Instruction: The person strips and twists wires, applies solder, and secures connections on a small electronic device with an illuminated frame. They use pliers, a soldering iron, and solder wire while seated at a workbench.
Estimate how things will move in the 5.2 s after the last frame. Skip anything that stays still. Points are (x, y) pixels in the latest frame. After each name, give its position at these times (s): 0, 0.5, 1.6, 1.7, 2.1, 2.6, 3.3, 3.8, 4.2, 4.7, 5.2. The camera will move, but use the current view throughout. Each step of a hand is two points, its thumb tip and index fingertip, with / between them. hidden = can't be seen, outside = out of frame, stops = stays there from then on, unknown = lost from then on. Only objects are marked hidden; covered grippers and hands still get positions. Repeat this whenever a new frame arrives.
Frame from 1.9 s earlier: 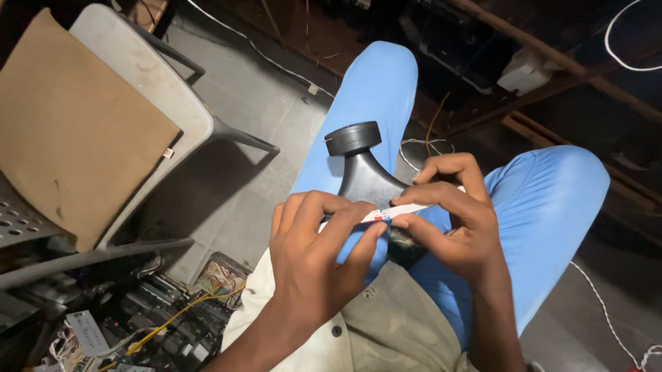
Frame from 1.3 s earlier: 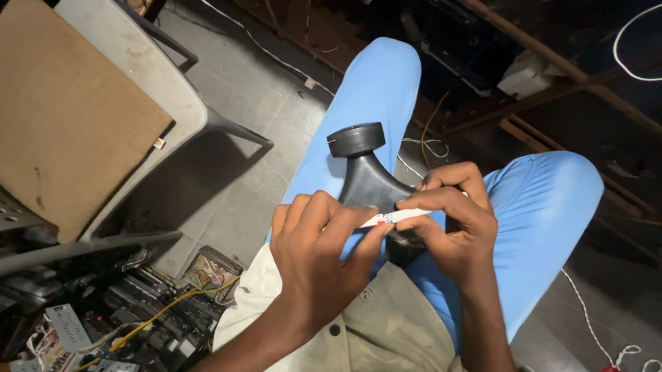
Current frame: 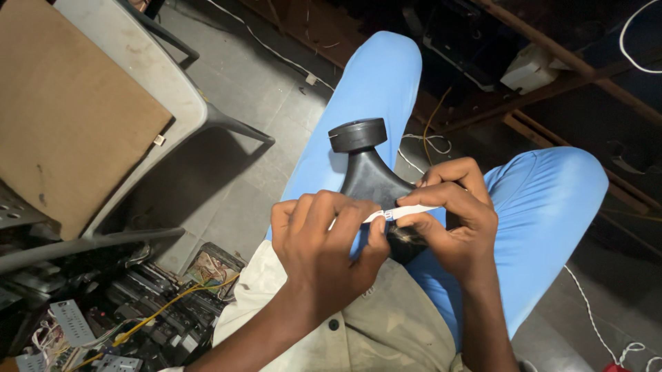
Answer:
black horn tweeter with red, white and blue rim: (369, 179) (370, 180) (370, 180) (370, 180) (370, 180) (357, 187) stops
left hand: (382, 220)/(373, 210) (379, 220)/(375, 207) (379, 220)/(375, 208) (379, 220)/(376, 208) (380, 224)/(377, 209) (355, 232)/(353, 220) (360, 239)/(352, 234) (358, 238)/(356, 219) (353, 233)/(358, 219) (361, 230)/(360, 218) (360, 231)/(360, 216)
right hand: (398, 216)/(407, 196) (400, 218)/(408, 195) (401, 217)/(409, 195) (401, 217)/(409, 195) (399, 219)/(408, 196) (376, 231)/(388, 207) (372, 232)/(386, 211) (374, 231)/(388, 207) (374, 228)/(390, 204) (378, 225)/(391, 202) (381, 225)/(389, 203)

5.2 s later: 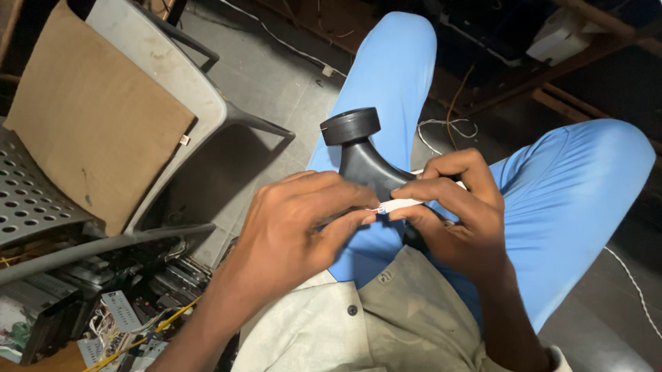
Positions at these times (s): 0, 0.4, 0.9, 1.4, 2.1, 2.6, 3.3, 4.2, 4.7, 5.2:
black horn tweeter with red, white and blue rim: (367, 170) (367, 172) (379, 166) (369, 173) (368, 174) (368, 175) (367, 178) outside outside outside
left hand: (369, 218)/(369, 203) (371, 222)/(370, 206) (359, 212)/(381, 202) (328, 224)/(357, 207) (340, 223)/(360, 209) (343, 223)/(362, 208) (337, 237)/(365, 211) unknown
right hand: (394, 212)/(402, 189) (393, 215)/(402, 190) (394, 208)/(403, 188) (396, 215)/(403, 189) (389, 215)/(402, 193) (390, 217)/(402, 193) (396, 212)/(402, 196) outside outside outside

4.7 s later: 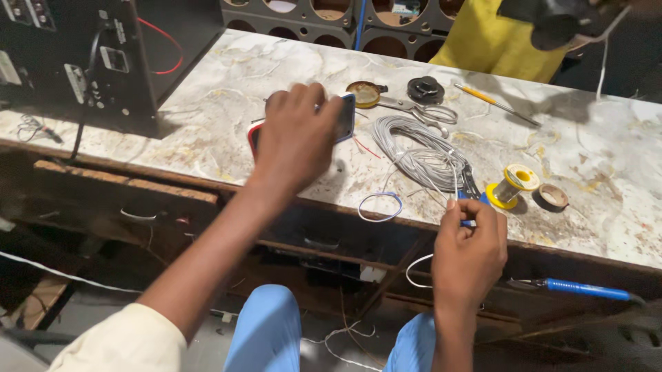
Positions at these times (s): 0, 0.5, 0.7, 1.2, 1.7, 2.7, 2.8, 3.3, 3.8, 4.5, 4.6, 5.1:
coil of grey-white wire: (419, 153) (434, 161) (437, 162) (444, 159) (434, 153) (444, 156) (446, 158) (443, 154) (442, 156) (435, 157) stops
left hand: (325, 131)/(334, 117) (408, 142)/(411, 140) (417, 137)/(415, 132) (493, 80)/(494, 81) (440, 83)/(430, 77) (443, 144)/(453, 127) (440, 146)/(456, 130) (425, 157)/(434, 147) (445, 131)/(435, 126) (429, 120)/(425, 121) (414, 121)/(420, 116) (406, 127)/(414, 119)
right hand: (453, 205)/(459, 207) (438, 215)/(450, 207) (437, 216)/(448, 206) (443, 215)/(452, 203) (457, 215)/(463, 205) (474, 217)/(475, 208) (475, 217)/(475, 207) (478, 217)/(476, 206) (474, 216)/(473, 206) stops

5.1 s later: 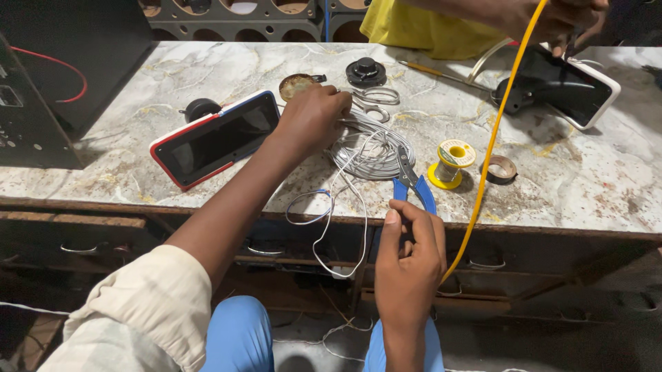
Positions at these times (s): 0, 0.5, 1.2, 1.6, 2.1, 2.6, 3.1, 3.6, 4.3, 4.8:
left hand: (336, 122)/(343, 113) (349, 92)/(351, 87) (354, 115)/(353, 111) (350, 119)/(350, 114) (349, 118)/(349, 115) (348, 118)/(348, 115) (348, 118)/(349, 115) (352, 118)/(348, 116) (345, 107)/(342, 106) (343, 107)/(340, 104)
right hand: (392, 215)/(392, 204) (392, 216)/(392, 206) (403, 166)/(404, 156) (392, 164)/(391, 155) (394, 166)/(388, 157) (391, 165)/(387, 156) (391, 164)/(385, 157) (361, 175)/(358, 161) (433, 298)/(441, 297) (460, 354)/(460, 329)

